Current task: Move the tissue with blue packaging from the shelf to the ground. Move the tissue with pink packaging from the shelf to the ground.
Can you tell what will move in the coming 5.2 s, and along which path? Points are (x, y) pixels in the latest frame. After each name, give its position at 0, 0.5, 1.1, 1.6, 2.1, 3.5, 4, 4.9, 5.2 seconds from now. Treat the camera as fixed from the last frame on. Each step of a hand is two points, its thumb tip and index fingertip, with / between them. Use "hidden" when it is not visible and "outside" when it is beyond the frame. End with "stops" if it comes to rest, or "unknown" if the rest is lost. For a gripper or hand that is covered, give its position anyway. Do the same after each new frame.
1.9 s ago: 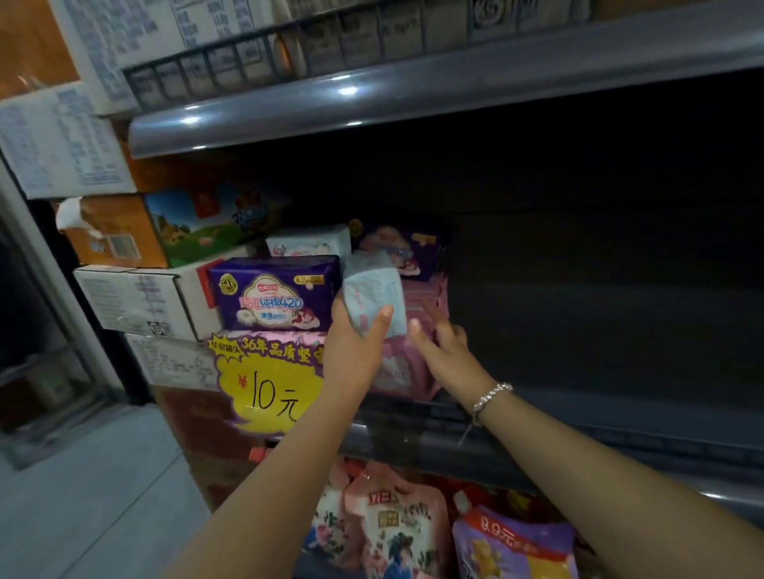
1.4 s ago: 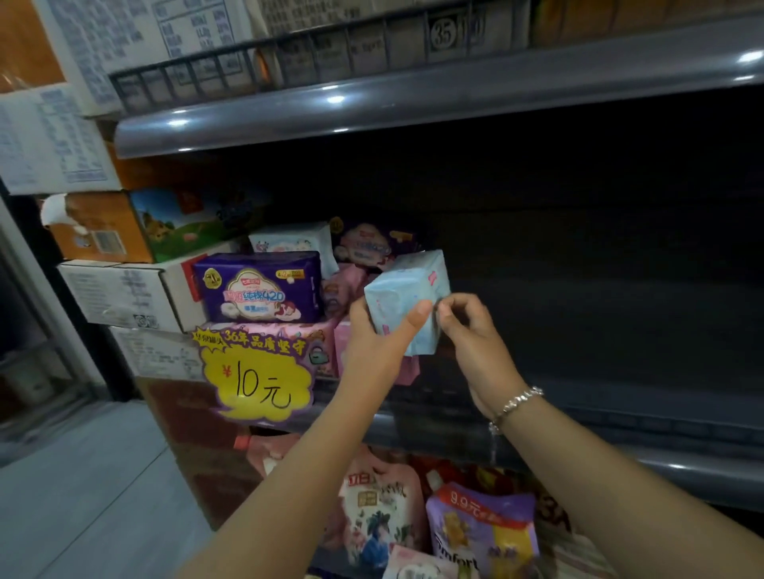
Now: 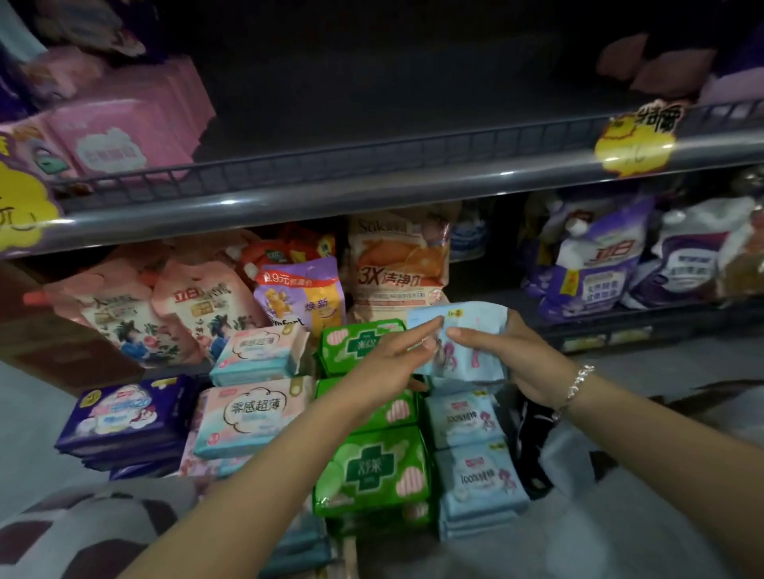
light blue tissue pack: (463, 341) (476, 398) (469, 407) (470, 408) (454, 406) stops
small pink tissue pack with cloud label: (113, 146) (113, 146) (113, 146) (113, 146) (113, 146) (138, 143) (216, 132) (239, 109) (179, 257)
small pink tissue pack with cloud label: (129, 93) (129, 93) (129, 93) (129, 93) (129, 93) (123, 73) (205, 63) (203, 19) (100, 180)
left hand: (434, 335)/(443, 311) (440, 414)/(443, 372) (436, 432)/(445, 395) (436, 434)/(440, 390) (396, 373)/(391, 331) (153, 139)/(123, 75) (216, 117)/(156, 68) (214, 32)/(181, 51) (119, 203)/(105, 217)
right hand: (442, 331)/(459, 315) (488, 374)/(484, 386) (483, 394)/(480, 404) (483, 390)/(482, 385) (433, 365)/(436, 326) (154, 124)/(168, 87) (227, 110)/(240, 83) (251, 35)/(256, 75) (151, 180)/(161, 196)

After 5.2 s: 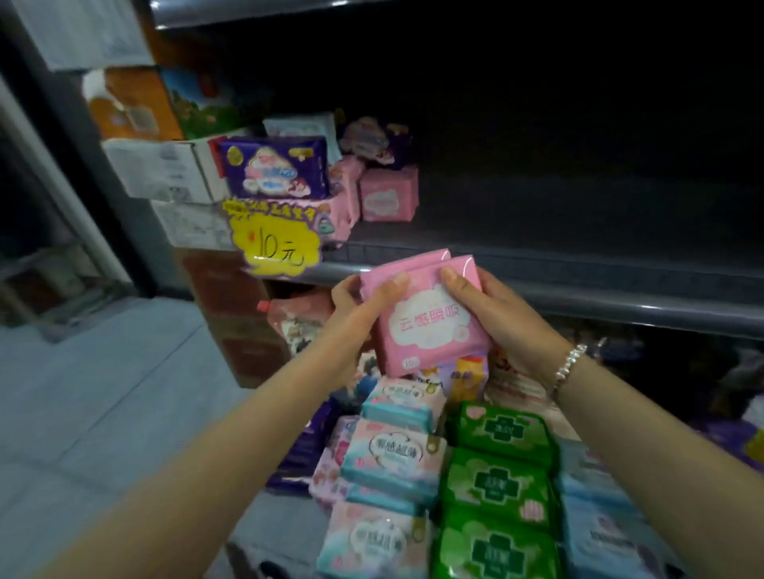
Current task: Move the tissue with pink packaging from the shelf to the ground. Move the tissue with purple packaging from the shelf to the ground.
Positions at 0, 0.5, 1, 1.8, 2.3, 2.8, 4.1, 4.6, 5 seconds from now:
small pink tissue pack with cloud label: (430, 322) (246, 371) (202, 385) (217, 382) (177, 418) (207, 483) hidden hidden hidden
small pink tissue pack with cloud label: (403, 264) (221, 338) (168, 420) (232, 435) (221, 434) (208, 433) hidden hidden hidden
left hand: (416, 282)/(372, 278) (209, 342)/(217, 356) (158, 417)/(155, 421) (236, 437)/(222, 438) (146, 424)/(187, 421) (195, 496)/(195, 500) (279, 277)/(276, 261) (286, 182)/(241, 161) (278, 156)/(236, 160)
right hand: (440, 273)/(432, 280) (243, 334)/(249, 336) (205, 362)/(223, 355) (219, 373)/(235, 346) (183, 412)/(183, 383) (213, 429)/(212, 408) (325, 284)/(324, 268) (326, 200)/(340, 178) (317, 166)/(327, 161)

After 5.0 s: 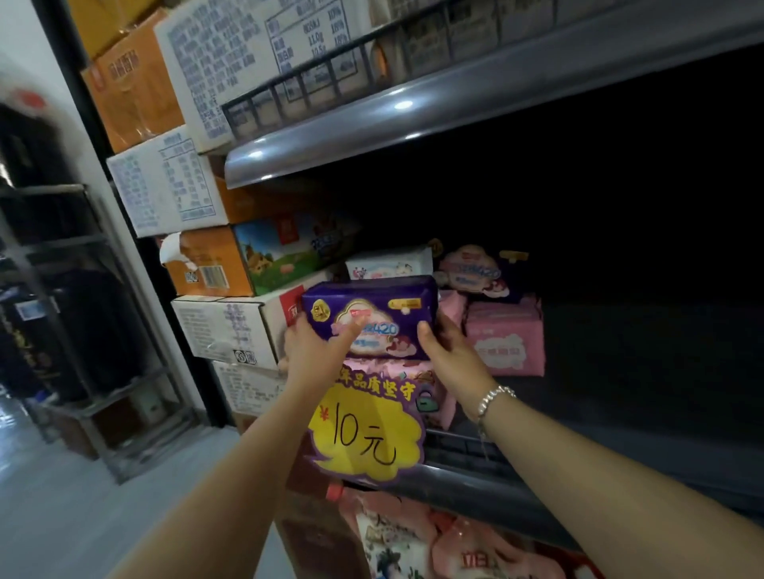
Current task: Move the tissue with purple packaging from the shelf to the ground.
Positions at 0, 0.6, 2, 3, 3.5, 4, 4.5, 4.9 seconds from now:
purple tissue pack: (370, 319) (520, 325) outside outside outside outside outside outside
left hand: (365, 311)/(312, 312) (466, 310)/(444, 299) outside outside outside outside outside outside
right hand: (416, 321)/(426, 307) (564, 315)/(564, 294) outside outside outside outside outside outside

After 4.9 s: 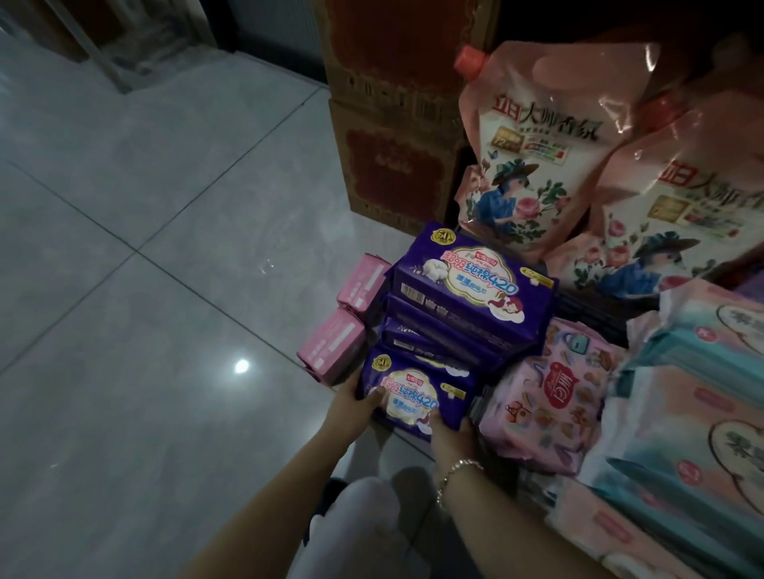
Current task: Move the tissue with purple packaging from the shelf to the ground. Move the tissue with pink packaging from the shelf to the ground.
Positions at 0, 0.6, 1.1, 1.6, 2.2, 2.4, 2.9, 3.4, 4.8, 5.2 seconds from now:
purple tissue pack: (413, 395) (417, 404) (437, 444) stops
pink cartoon-patterned tissue packs: hidden hidden hidden hidden outside hidden hidden outside (491, 536) outside
left hand: (382, 387)/(375, 371) (389, 377)/(383, 366) (487, 310)/(472, 283) unknown
right hand: (435, 412)/(458, 410) (432, 396)/(451, 394) (581, 357)/(590, 286) unknown

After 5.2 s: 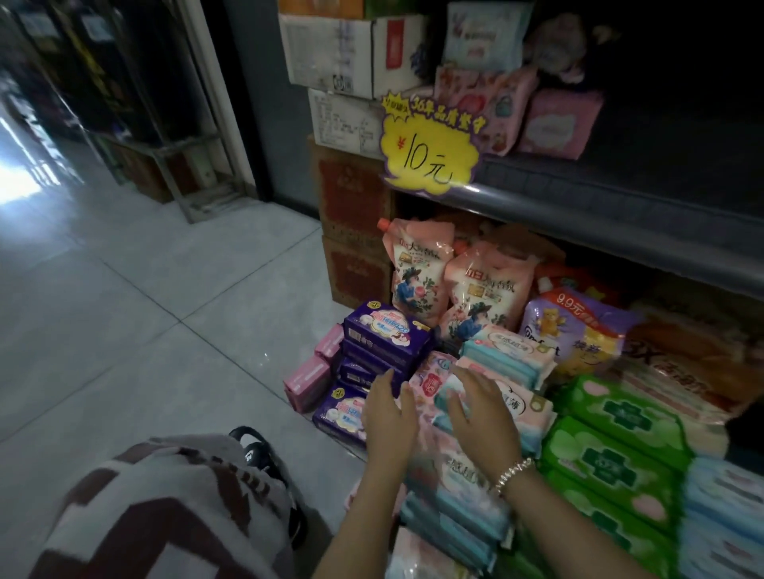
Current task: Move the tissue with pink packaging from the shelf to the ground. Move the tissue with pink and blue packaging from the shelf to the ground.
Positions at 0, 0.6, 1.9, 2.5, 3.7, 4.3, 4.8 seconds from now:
light blue tissue pack: (486, 36) (486, 36) (546, 27) (759, 41) outside (613, 329) (584, 337)
pink patterned tissue pack: (483, 101) (483, 101) (517, 114) (676, 142) (673, 116) (423, 319) (426, 335)
left hand: (403, 382)/(391, 369) (522, 128)/(506, 122) (546, 29)/(512, 34) outside/(683, 43) (630, 88)/(606, 91) (388, 292)/(383, 307) (396, 313)/(390, 330)
right hand: (449, 387)/(447, 362) (572, 167)/(579, 146) (604, 10)/(576, 47) outside outside (617, 341)/(607, 314) (581, 349)/(600, 327)

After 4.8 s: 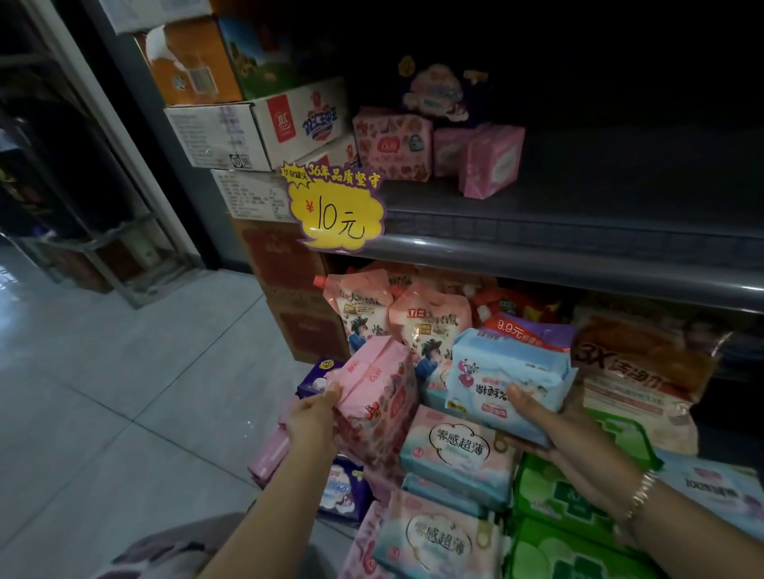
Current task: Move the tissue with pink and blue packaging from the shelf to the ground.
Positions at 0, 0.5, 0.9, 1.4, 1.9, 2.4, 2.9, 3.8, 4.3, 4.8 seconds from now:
light blue tissue pack: (507, 383) (516, 389) (526, 395) (527, 400) (525, 402) (516, 403) (516, 419) (533, 421) outside outside
pink patterned tissue pack: (375, 395) (382, 391) (391, 394) (386, 397) (389, 402) (392, 399) (391, 389) (391, 403) stops
left hand: (339, 380)/(336, 399) (357, 389)/(351, 404) (363, 395)/(360, 407) (351, 401)/(348, 410) (358, 406)/(360, 416) (385, 402)/(361, 403) (425, 374)/(424, 380) (507, 401)/(493, 396) (741, 503)/(702, 505) outside
right hand: (509, 395)/(526, 364) (516, 401)/(526, 368) (528, 404)/(539, 375) (531, 410)/(541, 377) (529, 408)/(541, 377) (517, 410)/(531, 374) (524, 422)/(516, 406) (562, 417)/(551, 439) outside outside

